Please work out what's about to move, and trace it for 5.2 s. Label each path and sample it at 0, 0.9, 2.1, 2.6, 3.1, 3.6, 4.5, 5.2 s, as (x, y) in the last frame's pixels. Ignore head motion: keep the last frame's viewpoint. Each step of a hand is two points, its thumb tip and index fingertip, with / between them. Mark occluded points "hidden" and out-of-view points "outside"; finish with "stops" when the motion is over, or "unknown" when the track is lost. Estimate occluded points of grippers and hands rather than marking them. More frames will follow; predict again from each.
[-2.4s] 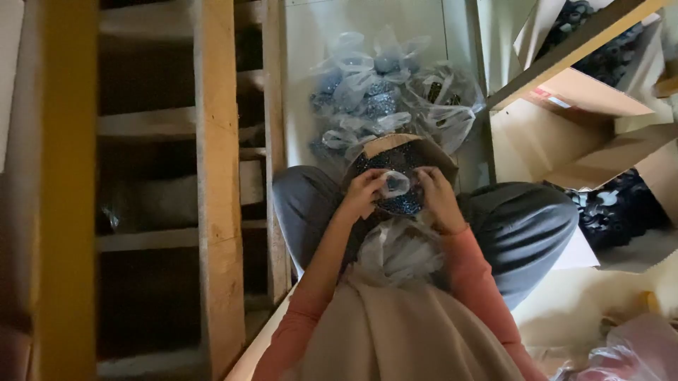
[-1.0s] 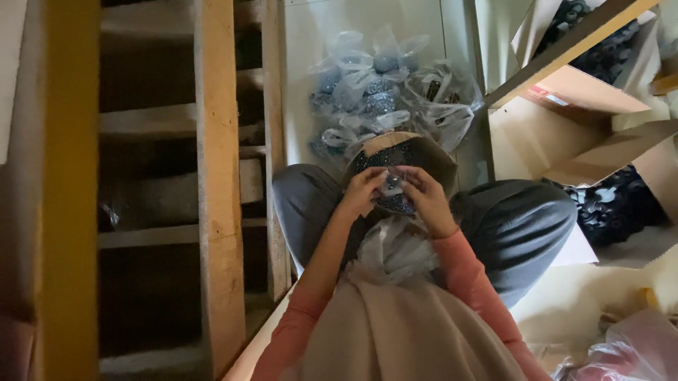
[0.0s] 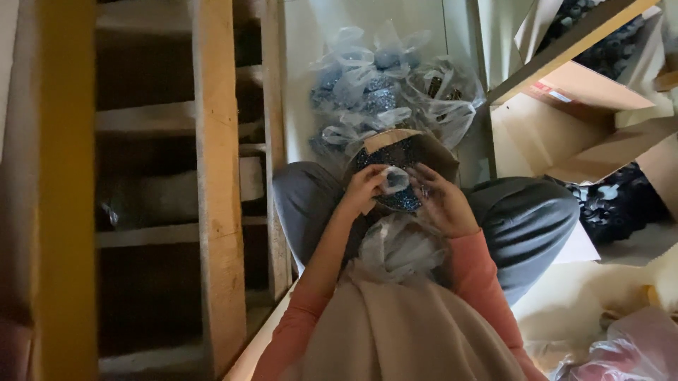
small clear plastic bag: (394, 180) (393, 179) (392, 180) (392, 179) (391, 173) (388, 161) (382, 178) (388, 179)
left hand: (385, 173)/(387, 168) (386, 172)/(388, 168) (384, 173)/(387, 168) (385, 171)/(388, 168) (382, 165)/(386, 162) (378, 155)/(382, 152) (381, 170)/(381, 164) (383, 170)/(385, 172)
right hand: (424, 182)/(417, 165) (411, 171)/(408, 155) (399, 173)/(397, 146) (403, 165)/(399, 140) (419, 154)/(411, 149) (393, 192)/(399, 185) (380, 199)/(379, 188) (426, 176)/(419, 173)

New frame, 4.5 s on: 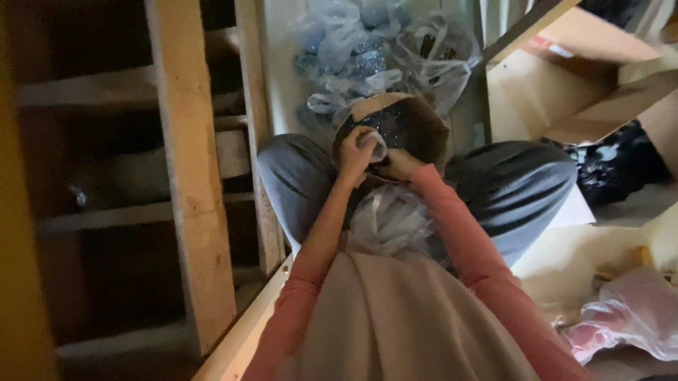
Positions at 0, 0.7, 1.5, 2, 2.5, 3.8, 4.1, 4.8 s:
right hand: (374, 169)/(372, 158) (420, 142)/(413, 139) (402, 136)/(390, 139) (395, 144)/(389, 131) (417, 132)/(410, 128) (393, 133)/(383, 130) (392, 125)/(390, 140) (421, 134)/(409, 129)

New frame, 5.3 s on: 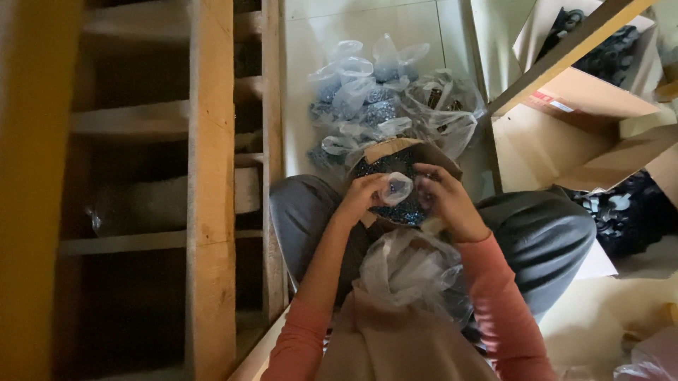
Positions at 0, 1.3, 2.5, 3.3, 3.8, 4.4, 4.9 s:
small clear plastic bag: (396, 188) (396, 190) (393, 192) (395, 190) (382, 182) (388, 180) (388, 181)
handful of small blue metal tacks: (426, 189) (416, 176) (406, 182) hidden hidden hidden hidden
right hand: (423, 181)/(415, 169) (416, 177)/(417, 164) (404, 182)/(391, 170) (400, 184)/(391, 162) (414, 183)/(415, 183) (403, 206)/(410, 203) (400, 210)/(400, 203)

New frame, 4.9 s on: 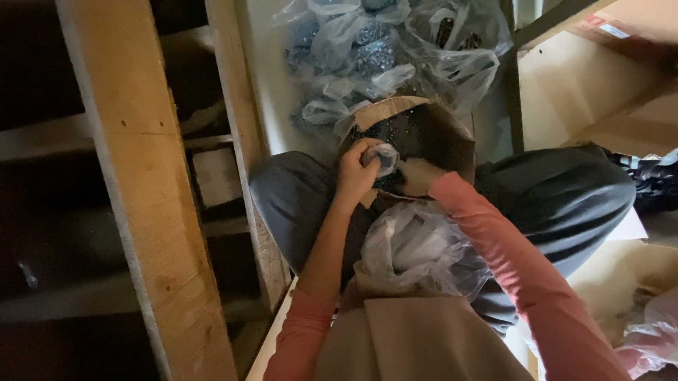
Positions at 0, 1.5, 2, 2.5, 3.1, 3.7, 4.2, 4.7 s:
small clear plastic bag: (382, 160) (379, 165) (386, 173) (387, 172) (390, 181) stops
handful of small blue metal tacks: hidden (428, 172) (429, 174) (417, 195) (430, 194) (432, 194) (422, 204) (415, 201)
left hand: (372, 154)/(383, 144) (373, 164)/(376, 148) (381, 167)/(385, 154) (377, 159)/(387, 152) (374, 170)/(387, 171) (369, 167)/(390, 164) (378, 164)/(388, 154) (377, 167)/(387, 160)
right hand: (398, 185)/(397, 173) (432, 158)/(421, 155) (435, 157)/(428, 155) (409, 184)/(394, 170) (407, 176)/(407, 177) (429, 173)/(413, 176) (418, 185)/(401, 181) (393, 197)/(388, 175)

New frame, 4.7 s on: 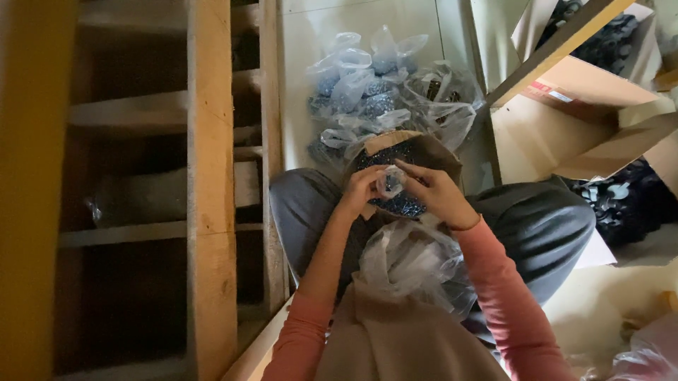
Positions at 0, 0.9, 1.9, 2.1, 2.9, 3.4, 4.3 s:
right hand: (396, 177)/(392, 165) (405, 169)/(390, 162) (415, 164)/(402, 169) (417, 164)/(405, 164) (412, 162)/(403, 155) (401, 177)/(398, 153) (411, 182)/(402, 161)

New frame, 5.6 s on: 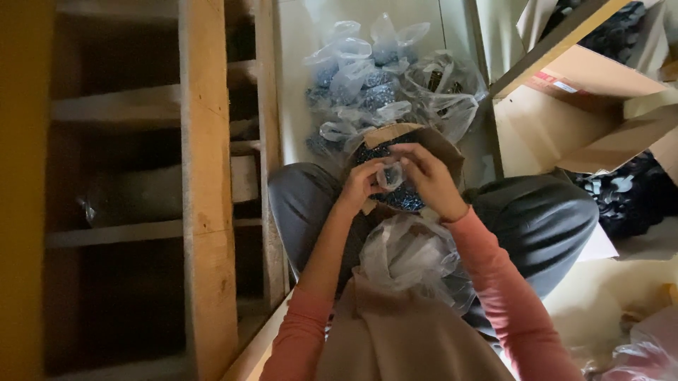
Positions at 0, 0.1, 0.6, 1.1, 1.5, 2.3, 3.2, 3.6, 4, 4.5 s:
left hand: (381, 162)/(392, 157) (379, 162)/(389, 159) (380, 162)/(391, 158) (380, 162)/(390, 159) (378, 161)/(389, 163) (377, 155)/(388, 156) (376, 156)/(383, 169) (379, 154)/(386, 164) (378, 156)/(385, 155) (386, 179)/(378, 183)
right hand: (404, 160)/(394, 148) (401, 163)/(390, 152) (408, 154)/(396, 144) (404, 157)/(394, 147) (399, 157)/(386, 152) (416, 151)/(410, 137) (405, 195)/(411, 191) (411, 194)/(411, 192) (402, 197)/(403, 194) (433, 175)/(419, 169)

